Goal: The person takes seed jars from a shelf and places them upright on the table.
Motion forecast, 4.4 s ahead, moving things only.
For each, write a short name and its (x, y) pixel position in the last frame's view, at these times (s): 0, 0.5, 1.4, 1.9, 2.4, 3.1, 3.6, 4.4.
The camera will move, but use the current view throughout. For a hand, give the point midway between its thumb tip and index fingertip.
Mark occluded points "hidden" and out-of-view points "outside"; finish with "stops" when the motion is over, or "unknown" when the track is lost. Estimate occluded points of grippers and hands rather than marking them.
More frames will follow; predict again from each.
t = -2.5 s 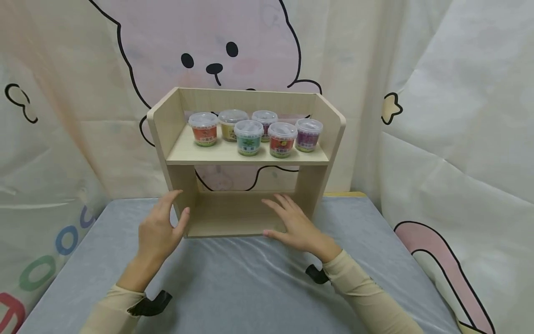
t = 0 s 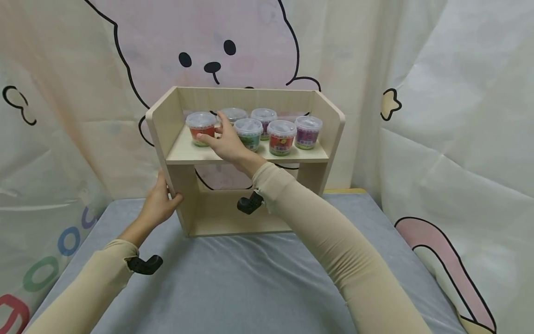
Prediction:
seed jar with orange-red label: (201, 129) (199, 129) (195, 140) (198, 151) (202, 176) (208, 206) (206, 217) (203, 236)
right hand: (210, 121) (206, 116) (199, 129) (203, 141) (204, 169) (209, 201) (207, 215) (203, 236)

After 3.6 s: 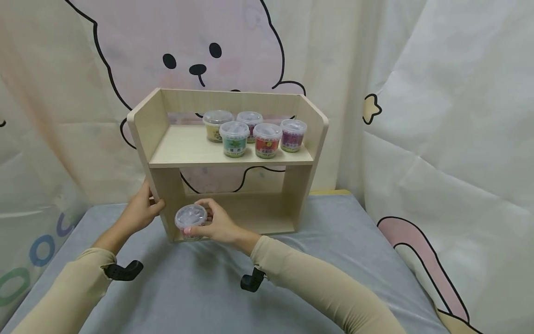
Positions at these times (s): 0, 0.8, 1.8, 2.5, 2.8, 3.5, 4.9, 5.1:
seed jar with orange-red label: (191, 221) (188, 240) (183, 250) stops
right hand: (193, 218) (188, 240) (183, 251) (197, 236) (206, 226) (229, 206) (249, 133) (247, 128)

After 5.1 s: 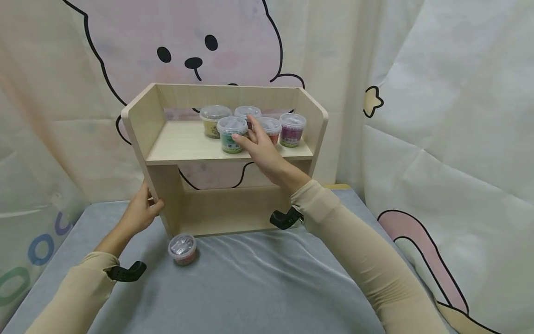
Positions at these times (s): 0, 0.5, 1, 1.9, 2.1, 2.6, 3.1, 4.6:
seed jar with green label: (232, 135) (229, 136) (228, 136) (227, 139) (230, 140) (231, 156) (227, 177) (214, 220)
right hand: (244, 123) (238, 121) (234, 124) (234, 129) (235, 131) (239, 147) (234, 172) (220, 219)

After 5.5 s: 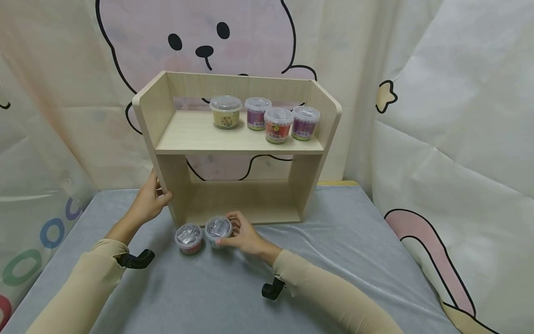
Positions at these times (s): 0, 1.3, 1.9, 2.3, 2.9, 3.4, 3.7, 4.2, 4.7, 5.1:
right hand: (223, 231) (221, 236) (230, 230) (232, 222) (233, 195) (242, 173) (256, 160) (286, 142) (298, 124) (290, 119)

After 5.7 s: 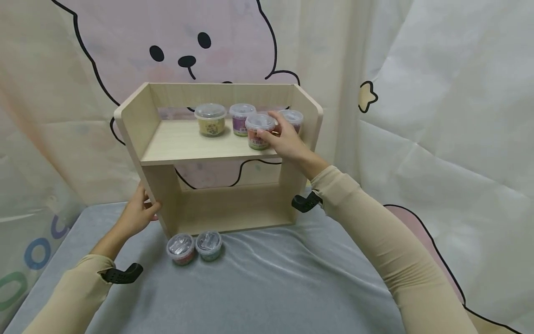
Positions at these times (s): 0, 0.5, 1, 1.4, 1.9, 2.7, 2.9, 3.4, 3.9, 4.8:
seed jar with red label: (260, 131) (257, 135) (259, 139) (256, 147) (252, 163) (247, 187) (245, 192) (242, 204) (240, 220) (236, 240)
right hand: (265, 120) (263, 126) (263, 131) (264, 140) (260, 156) (254, 182) (253, 187) (249, 201) (246, 219) (241, 239)

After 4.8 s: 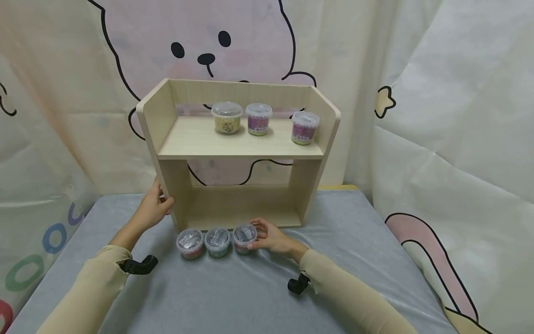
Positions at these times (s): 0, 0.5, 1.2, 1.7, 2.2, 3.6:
right hand: (250, 237) (249, 238) (259, 226) (269, 198) (289, 162) (311, 119)

